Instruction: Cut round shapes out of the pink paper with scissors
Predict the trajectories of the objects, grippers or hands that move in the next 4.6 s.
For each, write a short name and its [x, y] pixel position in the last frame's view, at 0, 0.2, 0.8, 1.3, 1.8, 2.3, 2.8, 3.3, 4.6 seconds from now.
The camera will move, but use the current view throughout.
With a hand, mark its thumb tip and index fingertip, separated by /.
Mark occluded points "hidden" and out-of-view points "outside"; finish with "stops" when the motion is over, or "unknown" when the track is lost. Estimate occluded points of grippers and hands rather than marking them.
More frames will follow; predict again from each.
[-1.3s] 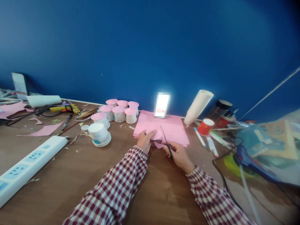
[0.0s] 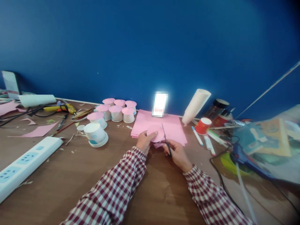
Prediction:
scissors: [166, 141] [166, 141] [166, 141] [166, 141] [166, 142] [166, 142] [166, 142] [172, 137] [195, 133]
pink paper circle: [156, 133] [156, 133] [156, 133] [155, 133] [155, 133] [155, 133] [155, 133] [157, 133] [136, 123]
left hand: [159, 132]/[157, 130] [159, 132]/[157, 130] [159, 131]/[157, 130] [158, 131]/[156, 130] [157, 130]/[156, 130] [157, 130]/[155, 130] [157, 130]/[155, 129] [154, 130]/[155, 131] [135, 126]/[133, 122]
right hand: [163, 145]/[160, 142] [163, 145]/[160, 142] [163, 145]/[160, 143] [162, 145]/[160, 143] [163, 145]/[160, 143] [162, 145]/[160, 144] [163, 145]/[161, 144] [170, 139]/[165, 136] [190, 130]/[195, 126]

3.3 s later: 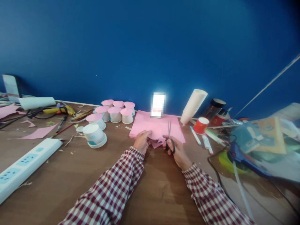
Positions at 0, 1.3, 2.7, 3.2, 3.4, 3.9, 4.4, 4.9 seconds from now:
scissors: [170, 137] [193, 132] [186, 134] [186, 133] [186, 134] [186, 134] [186, 133] [183, 130]
pink paper circle: [155, 133] [135, 124] [125, 126] [125, 126] [125, 127] [128, 131] [130, 134] [130, 134]
left hand: [152, 130]/[153, 131] [134, 126]/[132, 123] [122, 126]/[116, 122] [125, 127]/[121, 122] [125, 127]/[123, 121] [128, 129]/[127, 127] [128, 125]/[127, 123] [148, 133]/[142, 127]
right hand: [167, 139]/[163, 136] [188, 130]/[193, 126] [183, 132]/[185, 127] [182, 132]/[185, 127] [183, 131]/[185, 127] [182, 132]/[185, 127] [182, 131]/[185, 127] [182, 135]/[184, 129]

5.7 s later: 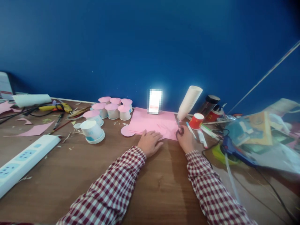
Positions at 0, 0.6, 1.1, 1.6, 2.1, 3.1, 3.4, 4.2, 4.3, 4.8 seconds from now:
scissors: [179, 126] [181, 126] [190, 127] [184, 128] [177, 131] [161, 134] stops
rectangular pink paper piece: [167, 128] [168, 127] [177, 123] [169, 126] [161, 126] [147, 124] [147, 124] stops
left hand: [163, 143]/[163, 136] [162, 144]/[161, 141] [163, 144]/[161, 141] [159, 135]/[157, 139] [160, 135]/[159, 134] [155, 128]/[153, 127] stops
right hand: [178, 132]/[180, 126] [179, 131]/[180, 125] [185, 126]/[192, 119] [176, 128]/[179, 122] [169, 132]/[171, 128] [156, 139]/[154, 137] stops

